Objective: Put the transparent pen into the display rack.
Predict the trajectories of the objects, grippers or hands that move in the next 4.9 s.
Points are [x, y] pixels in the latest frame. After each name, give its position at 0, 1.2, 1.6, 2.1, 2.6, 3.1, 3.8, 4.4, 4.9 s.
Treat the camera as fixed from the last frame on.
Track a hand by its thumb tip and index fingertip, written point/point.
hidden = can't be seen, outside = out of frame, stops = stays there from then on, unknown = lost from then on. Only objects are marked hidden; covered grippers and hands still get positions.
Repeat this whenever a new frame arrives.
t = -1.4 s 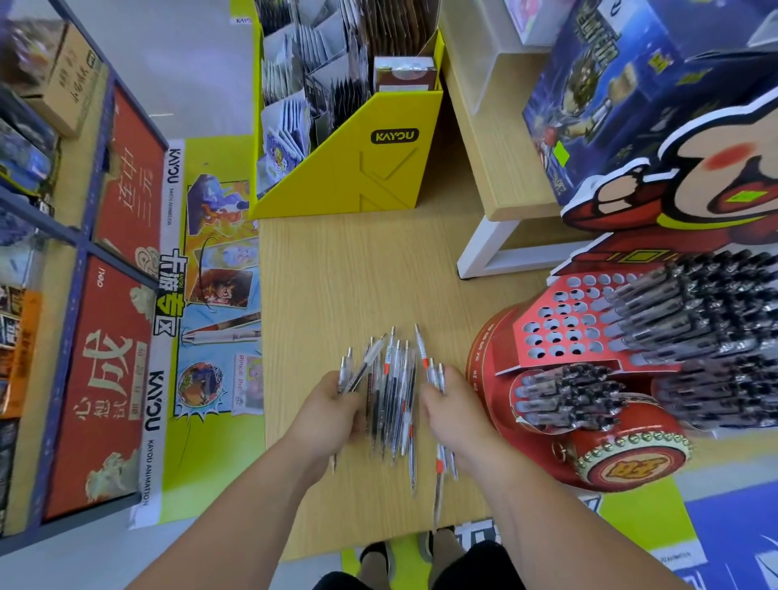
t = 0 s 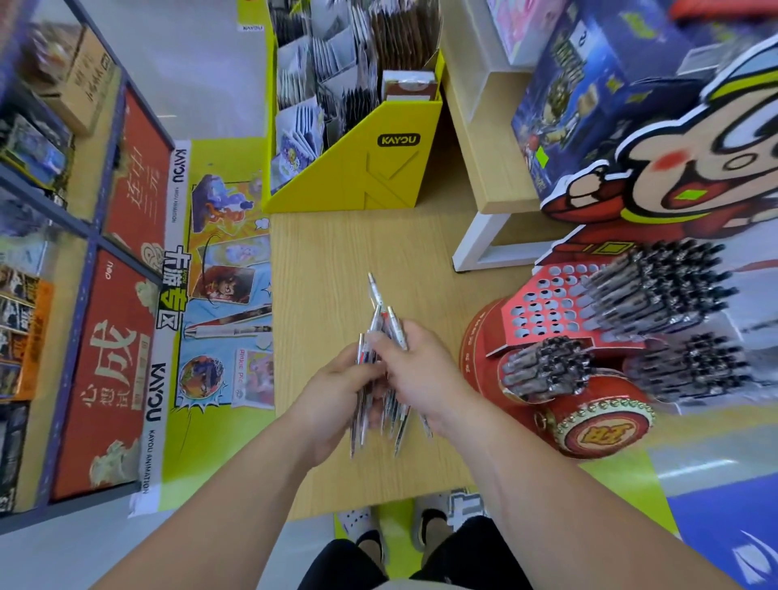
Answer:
bundle of transparent pens: [363, 389] [367, 373] [378, 387] [356, 385] [327, 405] [424, 410] outside outside outside
bunch of clear pens, some with red bands: [394, 371] [409, 384] [402, 387] [399, 380] stops
transparent pen: hidden hidden hidden [437, 380] [435, 368] [509, 377] outside outside outside
left hand: [385, 370]/[397, 355] [381, 351]/[387, 330] [379, 353]/[407, 351] [377, 363]/[371, 360] [345, 380]/[340, 377] [461, 384]/[448, 370] outside outside outside
right hand: [368, 328]/[370, 342] [395, 336]/[403, 364] [375, 321]/[395, 355] [433, 352]/[434, 349] [440, 381]/[443, 374] [509, 378]/[495, 348] outside outside outside

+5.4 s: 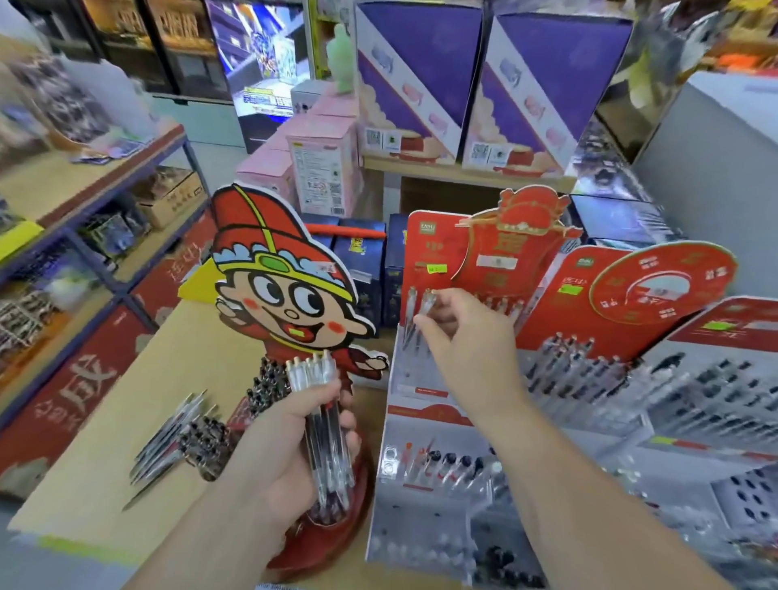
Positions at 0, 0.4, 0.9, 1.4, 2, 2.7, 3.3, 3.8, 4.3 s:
bundle of transparent pens: [323, 432] [320, 423] [319, 426] [338, 430] [340, 422] [330, 423] [328, 424] [331, 425] [334, 430]
transparent pen: [418, 324] [409, 329] [401, 325] [399, 323] [399, 323] hidden hidden hidden hidden
transparent pen: hidden hidden hidden [361, 423] [461, 316] [425, 322] [417, 324] stops
left hand: [350, 386]/[349, 387] [348, 384]/[342, 399] [357, 397]/[355, 386] [378, 399]/[386, 390] [371, 392]/[382, 393] [360, 387]/[372, 387] [359, 391]/[365, 385] [360, 394]/[369, 387] [374, 399]/[388, 395]
right hand: [419, 314]/[425, 308] [410, 318]/[412, 315] [399, 318]/[415, 317] [373, 366]/[379, 378] [480, 293]/[487, 299] [427, 309]/[436, 319] [420, 305]/[426, 286] [416, 314]/[422, 288] [400, 346]/[405, 358]

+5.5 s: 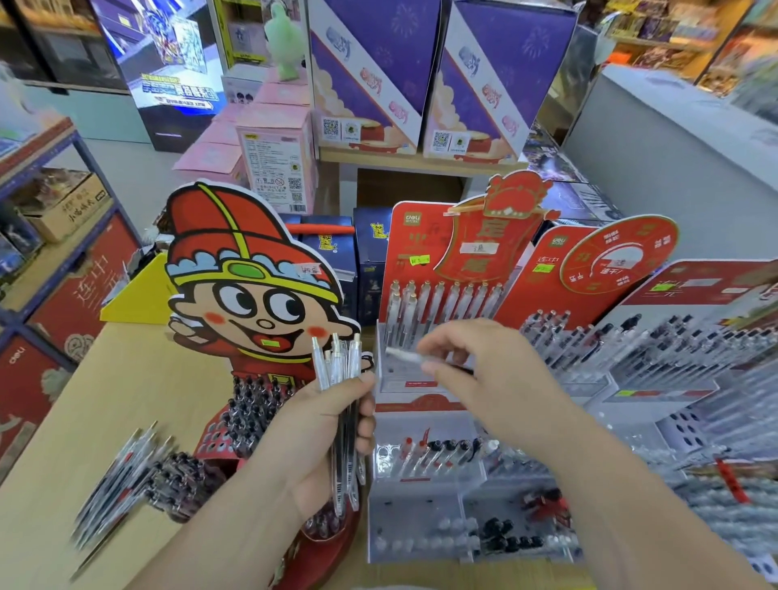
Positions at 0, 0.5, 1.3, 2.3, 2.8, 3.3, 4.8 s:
bundle of transparent pens: [342, 423] [335, 433] [334, 434] [362, 440] [352, 436] [344, 437] [356, 438]
transparent pen: [419, 359] [443, 304] [420, 322] [422, 316] hidden hidden hidden
transparent pen: hidden hidden hidden [407, 390] [464, 308] [449, 309] [434, 323]
left hand: [381, 377]/[374, 391] [360, 375]/[369, 394] [358, 383]/[369, 396] [400, 396]/[405, 402] [382, 385]/[388, 393] [372, 384]/[383, 391] [388, 390]/[385, 409]
right hand: [423, 362]/[413, 351] [447, 295]/[450, 295] [421, 318]/[422, 319] [418, 343]/[415, 354] [471, 291]/[471, 287] [451, 294]/[461, 311] [435, 313]/[455, 337]

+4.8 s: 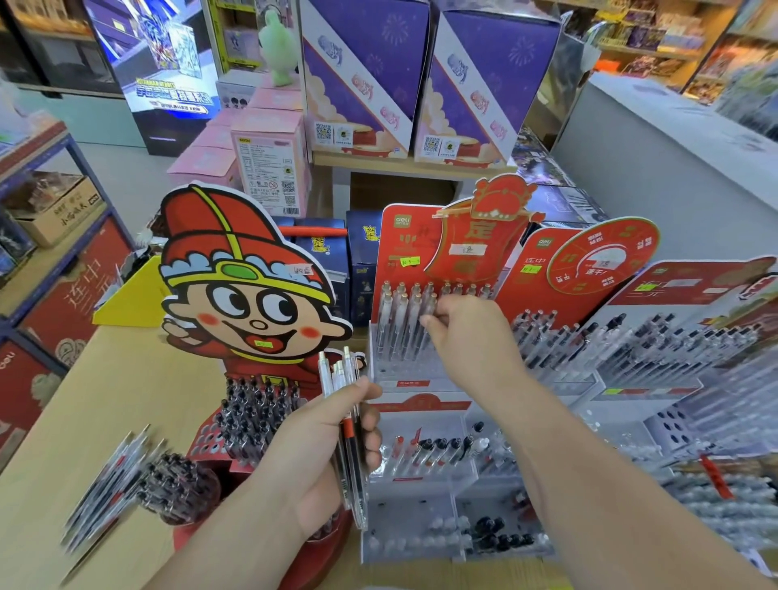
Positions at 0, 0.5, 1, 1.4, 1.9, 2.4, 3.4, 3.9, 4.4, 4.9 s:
bundle of transparent pens: [348, 435] [357, 448] [380, 440] [367, 434] [358, 435] [359, 437] [386, 432] [373, 436] [371, 431] [370, 430]
transparent pen: hidden hidden [414, 398] [481, 300] [452, 316] [442, 320] hidden hidden hidden hidden
transparent pen: hidden hidden hidden hidden hidden hidden [425, 395] [496, 311] [471, 309] [455, 320]
left hand: [379, 387]/[377, 407] [398, 387]/[399, 411] [414, 383]/[434, 406] [388, 378]/[401, 395] [378, 381]/[389, 394] [379, 382]/[393, 396] [432, 392]/[453, 410] [400, 378]/[418, 395] [396, 376]/[418, 391] [393, 375]/[414, 389]
right hand: [427, 313]/[446, 336] [418, 328]/[428, 361] [429, 344]/[416, 357] [496, 279]/[496, 279] [461, 297]/[462, 292] [447, 306]/[451, 313] [455, 349]/[444, 346] [512, 284]/[517, 276] [481, 291]/[481, 275] [468, 305]/[463, 296]

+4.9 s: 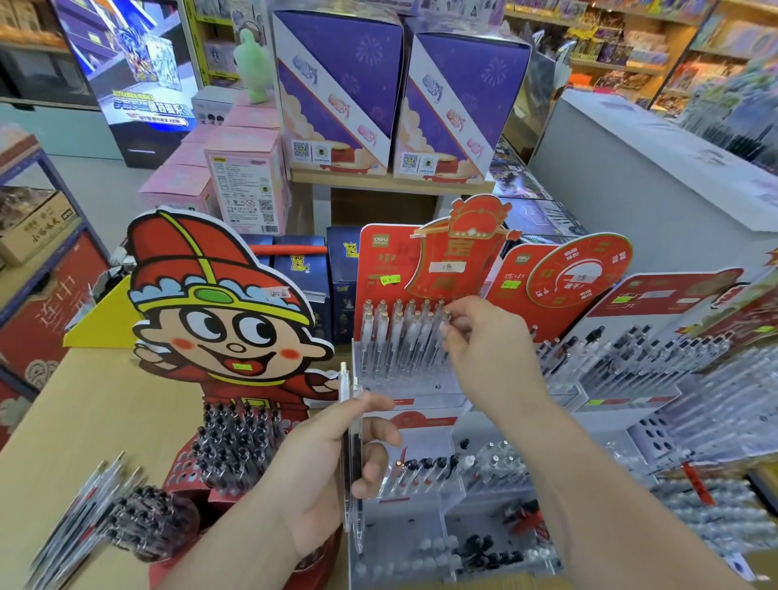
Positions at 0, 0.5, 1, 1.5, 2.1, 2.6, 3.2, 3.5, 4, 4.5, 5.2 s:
bundle of transparent pens: [351, 455] [351, 450] [368, 442] [353, 433] [351, 436] [360, 438] hidden hidden hidden hidden hidden
transparent pen: hidden hidden [390, 421] [461, 357] [457, 330] [449, 338] hidden hidden hidden hidden hidden
transparent pen: hidden hidden hidden hidden hidden hidden [427, 420] [477, 354] [479, 316] [461, 337] [461, 337]
left hand: [373, 396]/[396, 409] [370, 399]/[392, 431] [401, 389]/[416, 425] [367, 380]/[390, 401] [368, 378]/[379, 404] [377, 383]/[389, 407] [446, 382]/[445, 425] [417, 359]/[433, 377] [380, 406]/[368, 384] [381, 407]/[370, 386] [374, 413]/[368, 381]
right hand: [448, 321]/[444, 312] [454, 329]/[449, 298] [402, 386]/[394, 387] [491, 317]/[486, 313] [466, 314]/[466, 297] [454, 319]/[456, 305] [454, 363]/[442, 361] [506, 319]/[496, 303] [484, 306]/[481, 286] [467, 316]/[469, 305] [480, 353]/[489, 333]

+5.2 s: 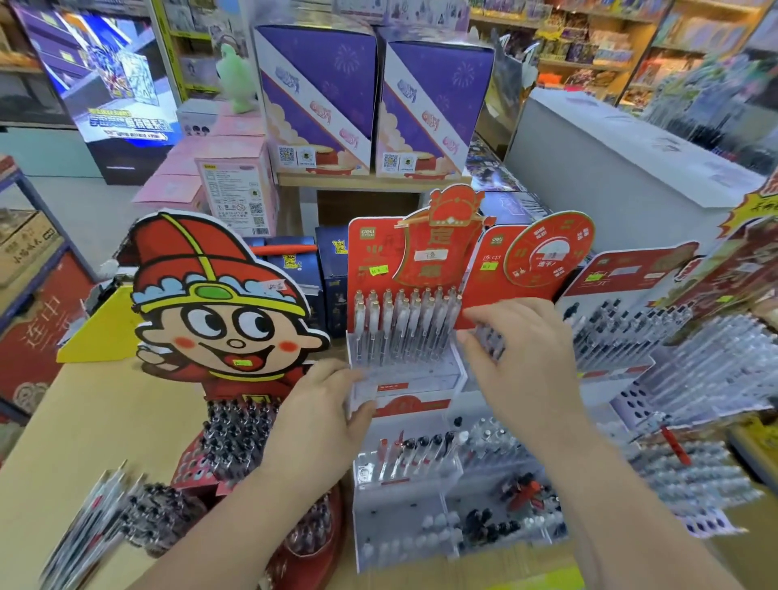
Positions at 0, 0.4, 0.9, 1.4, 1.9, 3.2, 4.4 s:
bunch of clear pens, some with red bands: [88, 530] [88, 530] [88, 530] [88, 530] [88, 530] [77, 529] [71, 522]
left hand: [371, 401]/[363, 371] [265, 508]/[250, 482] outside outside [14, 562]/[25, 532] [87, 519]/[81, 520] [79, 501]/[85, 516]
right hand: [465, 336]/[472, 317] [343, 457]/[347, 433] outside/[200, 550] outside/[36, 552] [69, 566]/[119, 548] [87, 533]/[89, 522] [85, 515]/[85, 507]

